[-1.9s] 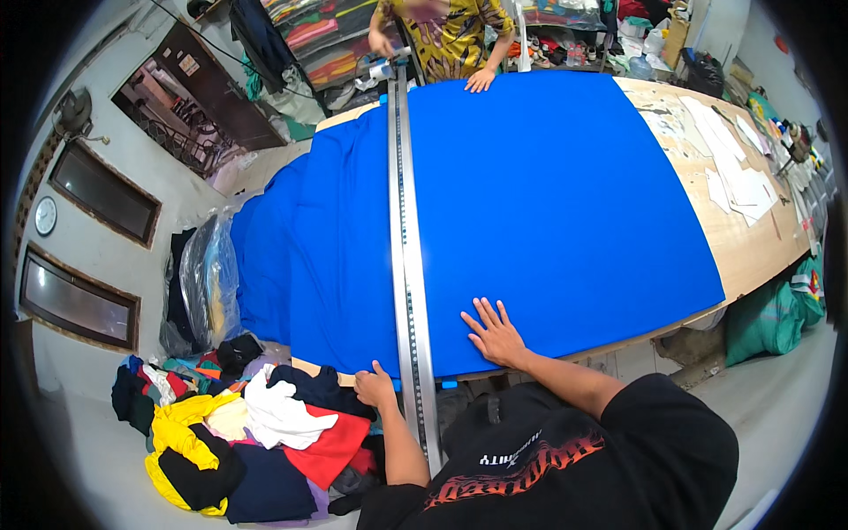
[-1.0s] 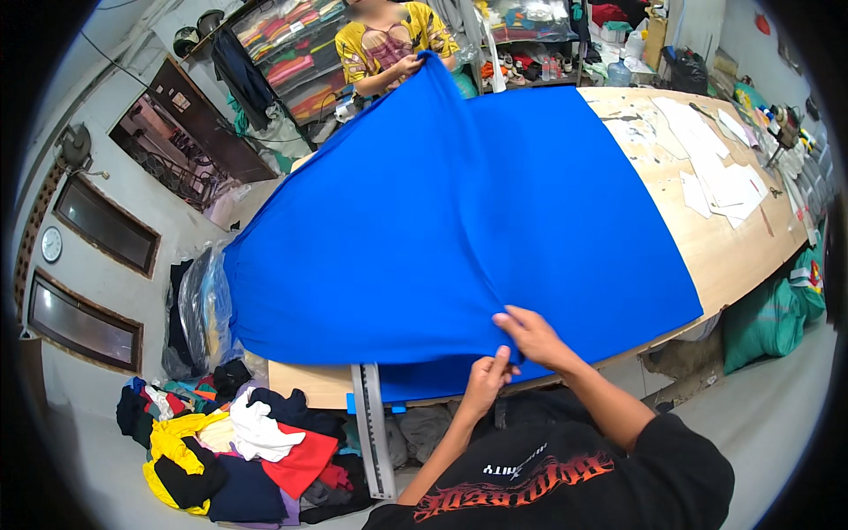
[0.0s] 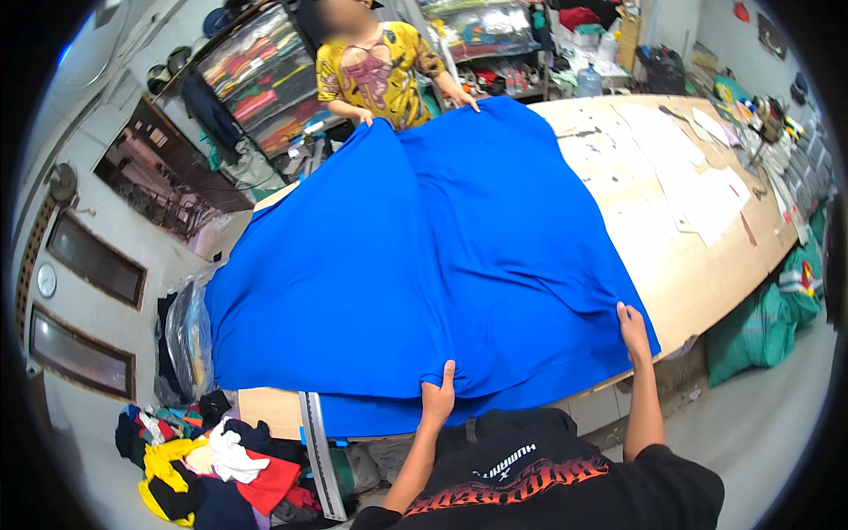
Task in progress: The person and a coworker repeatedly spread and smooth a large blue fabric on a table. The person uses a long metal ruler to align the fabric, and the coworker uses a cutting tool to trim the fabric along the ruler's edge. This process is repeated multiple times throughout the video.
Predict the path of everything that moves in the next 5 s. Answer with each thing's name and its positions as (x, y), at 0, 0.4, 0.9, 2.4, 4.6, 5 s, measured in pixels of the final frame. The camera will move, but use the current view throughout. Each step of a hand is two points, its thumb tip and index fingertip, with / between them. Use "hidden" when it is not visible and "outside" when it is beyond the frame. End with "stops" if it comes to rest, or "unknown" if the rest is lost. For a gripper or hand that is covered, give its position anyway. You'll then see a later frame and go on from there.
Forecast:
large blue fabric: (417, 265) (460, 253) (476, 282) (489, 294) (475, 284) (473, 287)
left hand: (445, 361)/(440, 353) (371, 352)/(386, 366) (356, 398)/(366, 400) (337, 402)/(345, 412) (327, 430)/(340, 435) (330, 429)/(345, 433)
right hand: (621, 305)/(618, 312) (635, 329)/(632, 328) (666, 334)/(665, 331) (659, 336)/(666, 337) (665, 339)/(668, 342) (659, 341)/(663, 344)

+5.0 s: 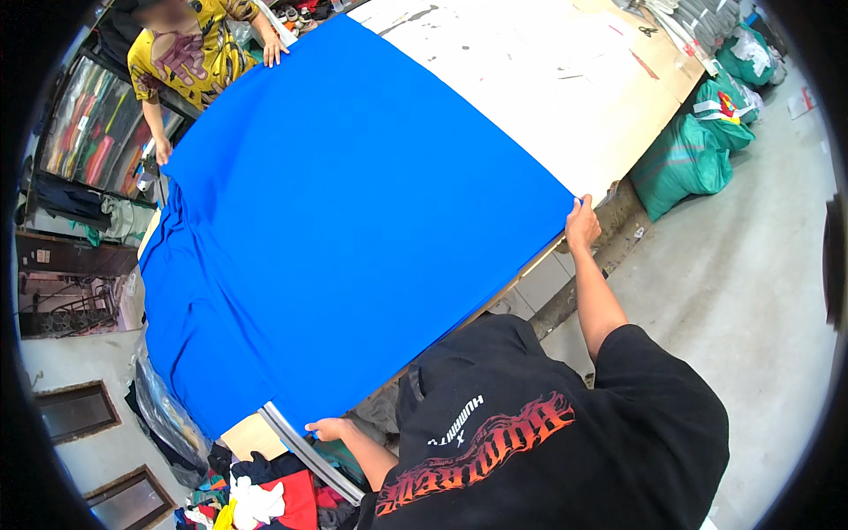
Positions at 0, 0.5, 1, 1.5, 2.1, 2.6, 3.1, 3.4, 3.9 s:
large blue fabric: (344, 223) (344, 222) (346, 225) (338, 208) (338, 208) (273, 289) (273, 302) (274, 309) (272, 282)
left hand: (302, 426)/(318, 421) (307, 425)/(319, 419) (302, 431)/(310, 433) (361, 322)/(341, 306) (295, 366)/(284, 358) (250, 387)/(261, 384) (248, 392)/(262, 392) stops
right hand: (578, 200)/(583, 201) (580, 200)/(582, 200) (577, 202)/(582, 199) (535, 198)/(549, 182) (434, 260)/(444, 234) (422, 283)/(429, 259) (397, 309)/(403, 283) (397, 308)/(400, 285) (375, 324)/(371, 302)

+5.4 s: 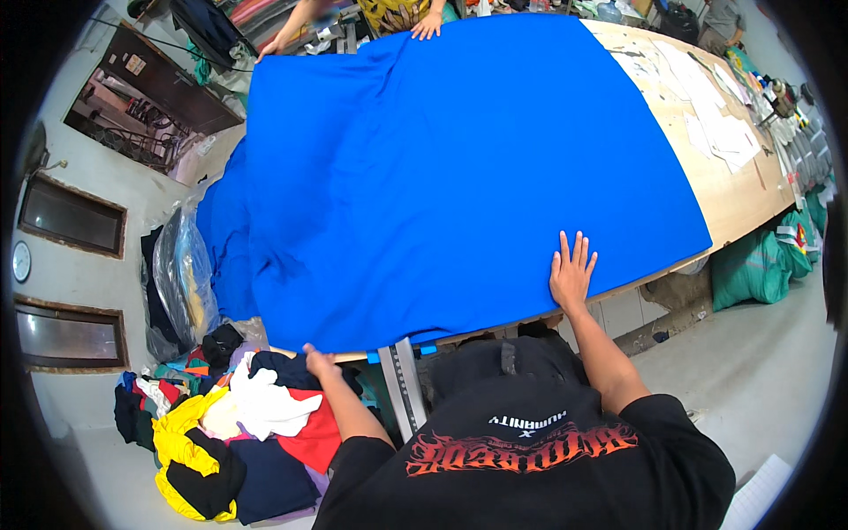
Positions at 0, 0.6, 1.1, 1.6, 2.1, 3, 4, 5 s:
large blue fabric: (444, 179) (449, 184) (455, 174) (450, 178) (428, 209) (468, 165) (453, 168) (453, 168)
left hand: (303, 343)/(314, 344) (340, 343)/(349, 344) (338, 339)/(348, 339) (342, 333)/(356, 335) (345, 335)/(360, 336) (340, 328)/(339, 332) (468, 275)/(465, 259) (478, 282)/(475, 266)

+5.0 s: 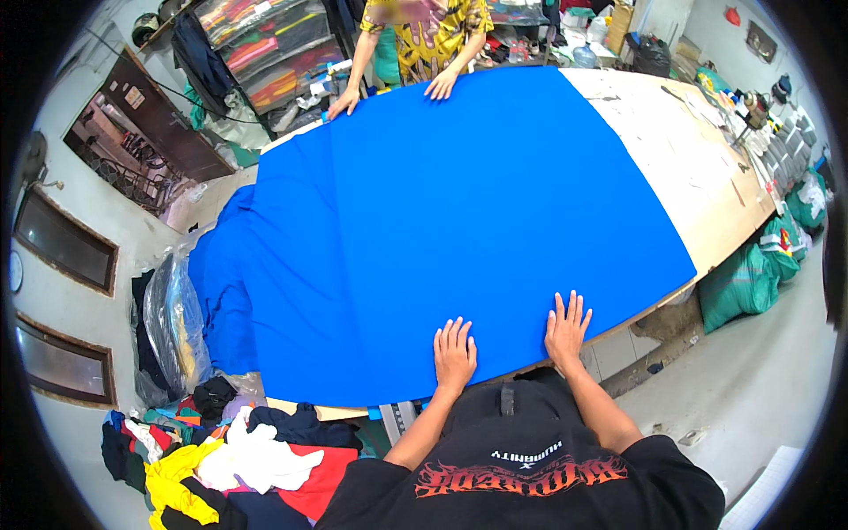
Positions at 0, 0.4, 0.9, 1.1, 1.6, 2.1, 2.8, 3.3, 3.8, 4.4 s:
long metal ruler rail: (398, 420) (398, 420) (398, 420) (398, 420) (398, 420) (398, 420) (398, 420) (398, 420) (358, 293) (362, 296)
electric fabric cutter: (322, 90) (322, 90) (322, 90) (322, 90) (322, 90) (376, 438) (329, 205) (324, 82) stops
left hand: (472, 339)/(468, 323) (471, 339)/(468, 324) (466, 337)/(464, 323) (464, 336)/(463, 324) (361, 339)/(373, 338) (388, 474)/(392, 459) (367, 214)/(387, 214) (414, 358)/(417, 355) (392, 460)/(408, 468) (377, 465)/(401, 474)
right hand: (553, 314)/(560, 294) (527, 306)/(532, 283) (527, 306)/(531, 283) (527, 308)/(532, 285) (531, 308)/(534, 285) (533, 310)/(535, 286) (532, 309)/(535, 286) (511, 319)/(508, 297) (418, 379)/(408, 354) (402, 328)/(397, 304)

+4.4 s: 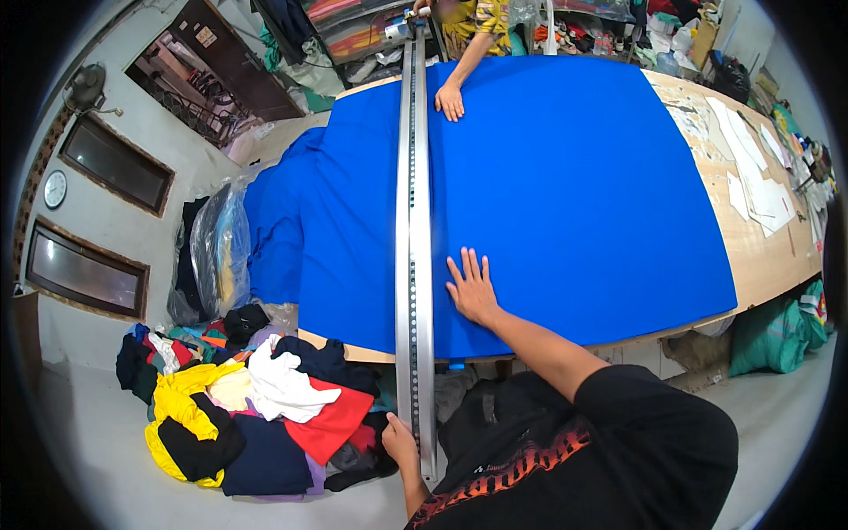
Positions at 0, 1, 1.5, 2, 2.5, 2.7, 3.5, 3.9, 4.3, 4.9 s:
large blue fabric: (464, 212) (347, 213) (421, 192) (534, 155) (567, 142) (557, 153) (607, 177) (611, 197) (609, 195) (636, 203)
long metal ruler rail: (415, 245) (476, 376) stops
left hand: (388, 414)/(408, 429) (375, 318)/(374, 328) (532, 261)/(534, 284) (687, 269)/(688, 272) (521, 196)/(514, 185) (647, 214)/(626, 202) (510, 293)/(507, 299) (483, 273)/(479, 276) (468, 272)/(463, 277) (499, 335)/(489, 331)
right hand: (447, 285)/(447, 261) (547, 306)/(555, 278) (611, 282)/(586, 288) (716, 249)/(710, 247) (772, 216)/(764, 214) (769, 213)/(764, 220) (697, 307)/(701, 310) (723, 280)/(723, 282) (705, 295)/(706, 298) (750, 275)/(746, 282)

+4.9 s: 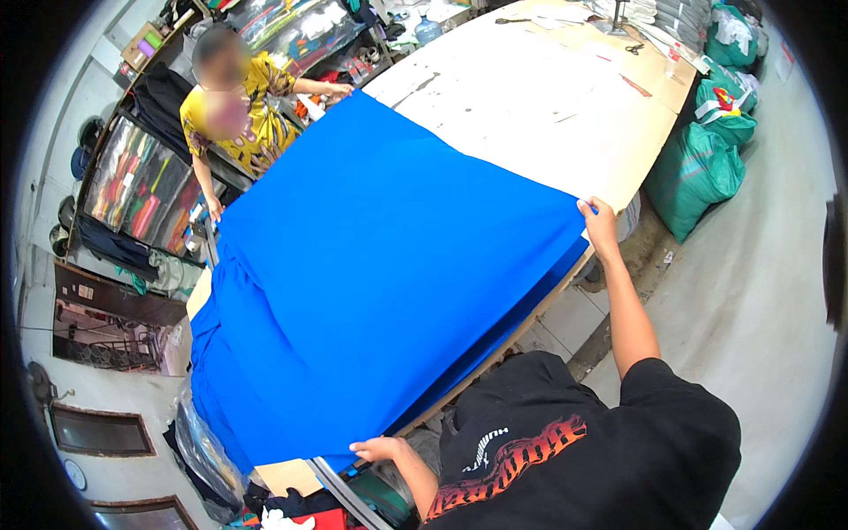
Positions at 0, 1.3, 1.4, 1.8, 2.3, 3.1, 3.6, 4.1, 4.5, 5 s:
large blue fabric: (371, 278) (378, 291) (377, 293) (376, 287) (376, 290) (375, 293) (375, 293) (375, 293) (375, 293) (350, 303)
left hand: (349, 447)/(354, 440) (348, 463)/(359, 457) (349, 463)/(360, 457) (351, 460)/(363, 457) (354, 458)/(365, 458) (375, 418)/(372, 370) (379, 377)/(371, 364) (426, 253)/(442, 208) (356, 395)/(354, 386) (312, 454)/(317, 464)
right hand: (579, 202)/(583, 210) (587, 228)/(591, 229) (587, 227)/(592, 229) (587, 229)/(592, 229) (585, 232)/(591, 232) (503, 249)/(497, 229) (462, 211)/(457, 192) (441, 188)/(432, 175) (481, 138)/(480, 117) (443, 316)/(432, 289)

